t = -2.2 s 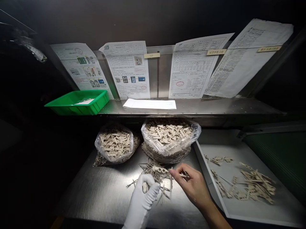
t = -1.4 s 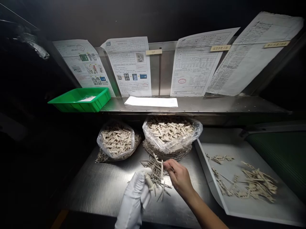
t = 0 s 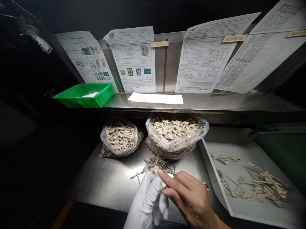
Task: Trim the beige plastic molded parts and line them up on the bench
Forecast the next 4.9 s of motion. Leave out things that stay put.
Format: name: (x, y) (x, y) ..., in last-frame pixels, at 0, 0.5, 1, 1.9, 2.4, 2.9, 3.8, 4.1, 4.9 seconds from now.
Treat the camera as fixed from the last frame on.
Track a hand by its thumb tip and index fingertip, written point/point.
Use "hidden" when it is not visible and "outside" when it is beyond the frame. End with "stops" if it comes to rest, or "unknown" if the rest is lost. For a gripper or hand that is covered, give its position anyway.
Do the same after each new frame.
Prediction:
trimming knife with white and black handle: (173, 185) (175, 180) (185, 178) (177, 179) (173, 182) (174, 185) (171, 186) (180, 187) (180, 187)
beige molded plastic part: (160, 177) (168, 179) (163, 180) (164, 184) (164, 182) (161, 195) (156, 186) (156, 187) (158, 189)
left hand: (162, 178)/(164, 170) (166, 181)/(168, 175) (165, 181)/(167, 192) (165, 186)/(164, 199) (163, 180)/(164, 201) (163, 184)/(164, 206) (156, 185)/(158, 199) (157, 190)/(159, 193) unknown
right hand: (167, 192)/(159, 168) (173, 182)/(163, 163) (171, 180)/(165, 162) (171, 183)/(164, 162) (172, 184)/(162, 166) (170, 191)/(160, 170) (169, 188)/(157, 177) (168, 187)/(172, 188) (170, 189)/(176, 190)

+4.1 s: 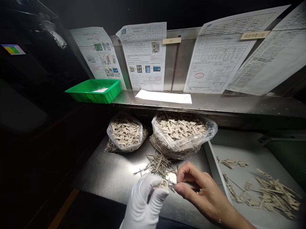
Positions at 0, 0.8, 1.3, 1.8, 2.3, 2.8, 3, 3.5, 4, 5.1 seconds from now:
trimming knife with white and black handle: (187, 186) (187, 187) (188, 187) (186, 184) (187, 185) (207, 173) (202, 179) (187, 186) (210, 171) (212, 166)
beige molded plastic part: (163, 184) (165, 186) (166, 188) (165, 188) (165, 186) (161, 183) (162, 184) (162, 187) (157, 188) (156, 193)
right hand: (175, 185)/(178, 187) (178, 187)/(184, 189) (173, 185)/(180, 189) (176, 183)/(183, 187) (176, 183)/(183, 188) (192, 178)/(181, 177) (188, 185)/(178, 184) (181, 190)/(175, 189) (197, 184)/(180, 183) (175, 180)/(168, 171)

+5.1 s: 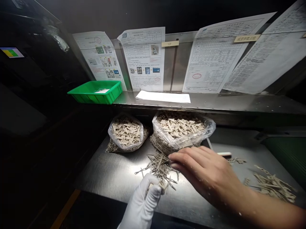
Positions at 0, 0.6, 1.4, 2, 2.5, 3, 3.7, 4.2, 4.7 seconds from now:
trimming knife with white and black handle: (210, 156) (187, 171) (187, 173) (177, 172) (185, 170) (207, 159) (217, 157) (184, 172) (183, 176)
beige molded plastic part: (159, 186) (158, 171) (160, 172) (163, 174) (162, 172) (160, 174) (161, 179) stops
left hand: (158, 182)/(161, 198) (168, 171)/(164, 178) (166, 169)/(165, 173) (166, 171)/(167, 178) (168, 171)/(166, 172) (165, 172)/(168, 175) (165, 179)/(168, 180) (162, 180)/(168, 171) (160, 179)/(169, 174)
right hand: (177, 170)/(170, 164) (174, 170)/(165, 159) (173, 174)/(165, 160) (173, 174)/(165, 158) (172, 166)/(172, 176) (176, 170)/(169, 157) (174, 167)/(185, 178) (177, 169)/(183, 174) (175, 174)/(179, 180)

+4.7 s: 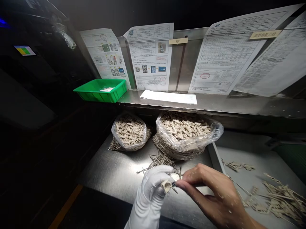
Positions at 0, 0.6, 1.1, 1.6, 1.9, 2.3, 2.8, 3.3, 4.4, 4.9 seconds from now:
trimming knife with white and black handle: (189, 183) (188, 180) (210, 177) (208, 172) (222, 177) (203, 175) (184, 192) (181, 182) (179, 183) (183, 183)
beige molded plastic part: (166, 186) (170, 181) (171, 180) (170, 177) (168, 177) (147, 161) hidden hidden hidden hidden
beige molded plastic part: hidden hidden hidden hidden hidden hidden (168, 190) (167, 173) (165, 171) (172, 184)
left hand: (164, 185)/(173, 180) (166, 181)/(175, 180) (169, 177)/(178, 177) (164, 177)/(172, 170) (163, 177)/(170, 170) (138, 159)/(141, 146) (168, 174)/(168, 157) (172, 172)/(173, 163) (165, 169)/(170, 168) (170, 185)/(171, 204)
right hand: (180, 181)/(184, 188) (171, 181)/(177, 178) (189, 194)/(181, 197) (184, 178)/(180, 168) (185, 175)/(186, 178) (187, 175)/(190, 175) (164, 191)/(164, 188) (178, 186)/(165, 162) (178, 186)/(170, 163) (178, 185)/(167, 166)

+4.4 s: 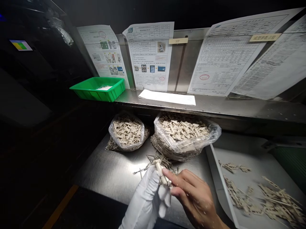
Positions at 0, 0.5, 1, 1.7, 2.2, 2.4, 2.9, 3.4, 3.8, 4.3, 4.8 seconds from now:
trimming knife with white and black handle: (175, 186) (179, 186) (179, 187) (180, 188) (179, 191) (177, 190) (177, 189) (179, 177) (223, 164) (224, 165) (221, 164)
beige molded plastic part: (161, 173) (168, 187) (166, 185) (162, 189) (164, 191) (163, 192) (162, 197) (158, 183) (157, 182) (157, 180) (160, 182)
left hand: (161, 172)/(167, 170) (166, 187)/(166, 207) (165, 177)/(169, 197) (167, 188)/(163, 197) (166, 192)/(162, 203) (165, 188)/(163, 204) (172, 205)/(162, 214) (160, 177)/(162, 184) (161, 183)/(163, 180) (161, 180)/(163, 176) (156, 181)/(160, 172)
right hand: (174, 189)/(166, 166) (174, 189)/(163, 169) (174, 186)/(165, 166) (174, 188)/(168, 167) (173, 193)/(167, 167) (174, 193)/(165, 170) (172, 194)/(163, 172) (179, 177)/(165, 164) (178, 173)/(178, 180) (178, 175)/(171, 177) (176, 166)/(186, 182)

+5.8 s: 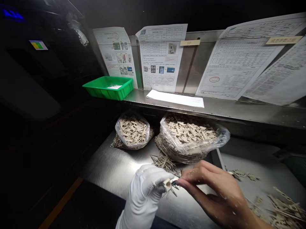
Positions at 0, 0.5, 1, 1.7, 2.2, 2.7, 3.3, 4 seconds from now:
trimming knife with white and black handle: (189, 182) (180, 176) (180, 180) (185, 187) (189, 187) (187, 184) (194, 191) (181, 187)
beige molded plastic part: (167, 184) (161, 179) (161, 182) (163, 187) (162, 188) (162, 184) (169, 193) (160, 184)
left hand: (168, 186)/(176, 180) (163, 175)/(168, 181) (162, 178)/(166, 187) (166, 187)/(168, 195) (165, 186)/(167, 197) (164, 183)/(167, 188) (164, 179)/(175, 203) (168, 182)/(165, 185)
right hand: (182, 179)/(183, 184) (181, 180)/(170, 172) (176, 183)/(171, 177) (176, 184)/(180, 191) (176, 187)/(181, 190) (173, 182)/(178, 185) (169, 193)/(166, 183) (176, 186)/(167, 168)

